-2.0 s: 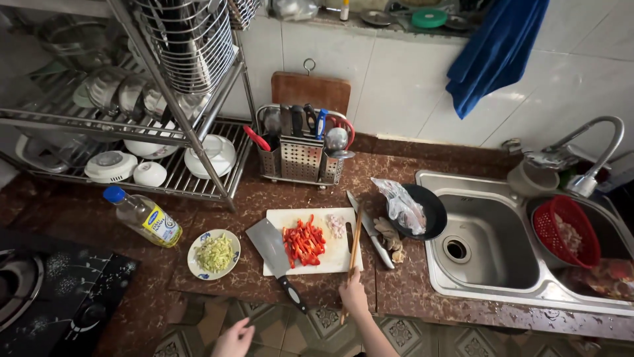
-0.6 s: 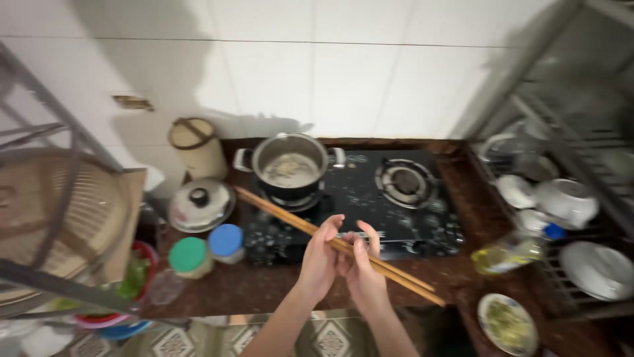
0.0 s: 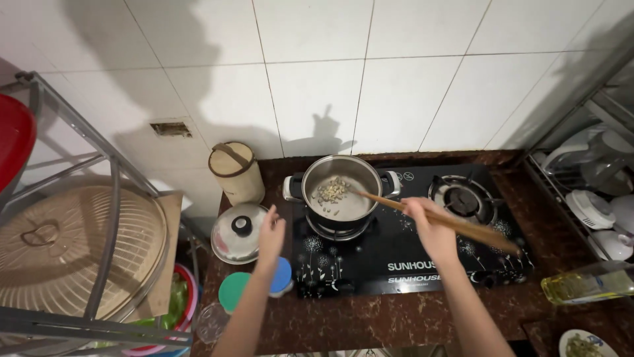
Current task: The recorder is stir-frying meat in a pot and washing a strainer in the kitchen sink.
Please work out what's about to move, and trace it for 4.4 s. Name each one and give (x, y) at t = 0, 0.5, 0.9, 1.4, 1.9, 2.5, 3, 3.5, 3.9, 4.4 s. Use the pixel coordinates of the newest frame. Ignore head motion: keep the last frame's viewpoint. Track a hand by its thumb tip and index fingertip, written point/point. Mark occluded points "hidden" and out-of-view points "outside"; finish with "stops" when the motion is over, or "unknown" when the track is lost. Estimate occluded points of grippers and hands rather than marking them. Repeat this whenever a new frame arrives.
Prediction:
pair of long wooden chopsticks: (436, 218) (378, 195) (385, 198) (379, 195) (388, 196) (400, 178) (385, 172) (401, 186) (393, 188) (396, 177)
left hand: (284, 219)/(275, 207) (276, 198)/(270, 194) (279, 202)/(276, 197) stops
right hand: (412, 201)/(407, 207) (354, 193)/(349, 191) (361, 198)/(355, 200) (352, 200)/(347, 199) (368, 202)/(365, 206) (380, 187)/(375, 188) (362, 176)/(360, 177) (379, 200)/(369, 199) (372, 200)/(364, 200) (375, 192)/(368, 195)

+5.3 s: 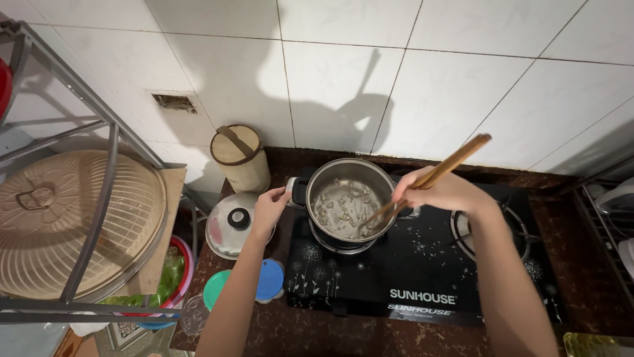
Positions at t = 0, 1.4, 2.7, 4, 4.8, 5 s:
pair of long wooden chopsticks: (424, 182) (408, 197) (400, 195) (406, 193) (412, 203) (404, 202)
right hand: (401, 200)/(394, 206) (383, 198)/(378, 204) (377, 197)/(370, 203) (373, 204)/(366, 208) (382, 218)/(373, 222) (375, 205)/(367, 207)

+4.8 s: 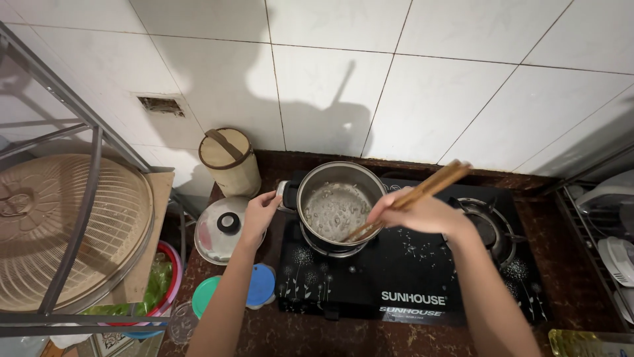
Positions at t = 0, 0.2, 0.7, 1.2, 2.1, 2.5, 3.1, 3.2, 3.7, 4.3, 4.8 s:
pair of long wooden chopsticks: (406, 201) (397, 200) (411, 190) (407, 192) (407, 180) (407, 173) (394, 192) (402, 185) (388, 188) (404, 178) (392, 190)
right hand: (377, 217)/(368, 222) (369, 204)/(361, 206) (387, 199)/(378, 204) (374, 208)/(368, 216) (384, 194)/(376, 200) (382, 190)/(374, 196) (377, 203)/(369, 211) (377, 194)/(370, 202) (367, 196)/(361, 204) (381, 194)/(371, 200) (375, 196)/(367, 203)

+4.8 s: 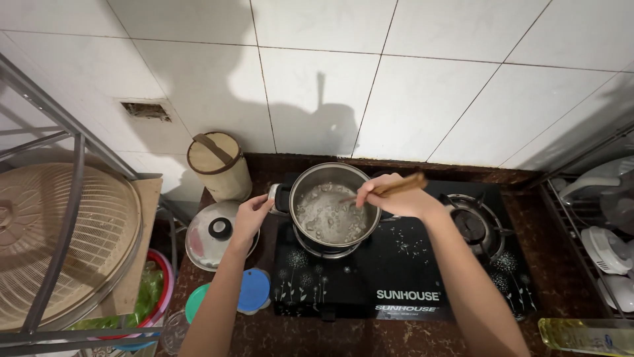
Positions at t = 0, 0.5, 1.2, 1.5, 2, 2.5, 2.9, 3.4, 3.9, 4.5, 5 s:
pair of long wooden chopsticks: (384, 191) (382, 196) (385, 191) (391, 187) (395, 186) (381, 172) (430, 188) (439, 242) outside hidden hidden
left hand: (271, 201)/(270, 197) (272, 201)/(271, 197) (272, 201)/(270, 196) (273, 201)/(271, 197) (271, 201)/(269, 196) (273, 200)/(271, 196) (273, 198)/(271, 193) (267, 183)/(260, 175) (404, 276)/(403, 265) outside outside
right hand: (368, 198)/(360, 205) (357, 206)/(351, 211) (366, 209)/(361, 215) (364, 204)/(358, 210) (375, 200)/(368, 203) (361, 186)/(359, 191) (389, 191)/(384, 197) (446, 240)/(442, 239) outside unknown

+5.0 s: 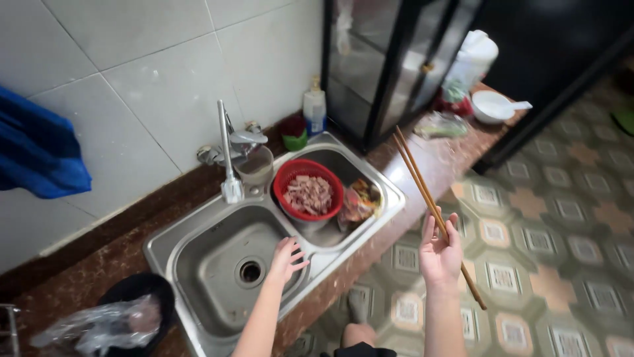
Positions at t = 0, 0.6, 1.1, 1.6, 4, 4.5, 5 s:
pair of long wooden chopsticks: (439, 218) (381, 133) (395, 121) (431, 131) hidden hidden hidden
red plastic strainer basket: (308, 189) (309, 189) (302, 161) (292, 177) hidden hidden hidden
raw meat pieces: (308, 194) (313, 184) (311, 158) (307, 181) hidden hidden hidden
left hand: (294, 238)/(288, 237) (300, 211)/(288, 208) (287, 191)/(283, 187) (277, 207)/(279, 203) outside outside outside
right hand: (448, 223)/(454, 214) (390, 129)/(390, 123) (414, 107)/(394, 111) (451, 120)/(425, 122) unknown

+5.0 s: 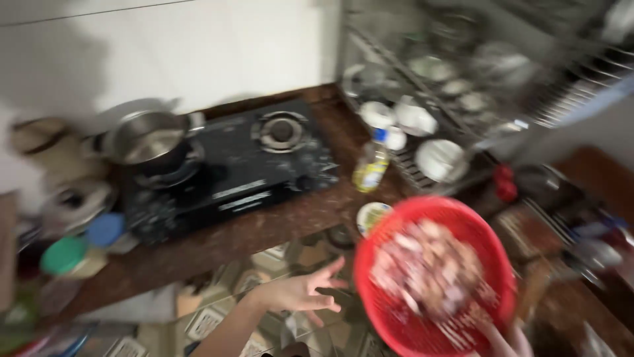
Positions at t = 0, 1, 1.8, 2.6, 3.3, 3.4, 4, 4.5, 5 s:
pair of long wooden chopsticks: hidden (238, 96) (214, 123) (210, 129) (215, 146) (209, 149) (268, 132) (508, 310) outside
red plastic strainer basket: hidden (128, 121) (115, 115) (129, 107) (134, 111) (137, 110) (116, 95) (442, 179) outside
raw meat pieces: hidden (133, 121) (133, 126) (166, 162) (170, 165) (170, 165) (170, 165) hidden hidden
left hand: (333, 300)/(341, 265) (98, 157)/(73, 137) (87, 155)/(62, 134) (95, 157)/(71, 125) (99, 159)/(78, 129) (101, 159)/(80, 130) (124, 147)/(99, 138) (381, 207)/(384, 187) outside/(528, 356)

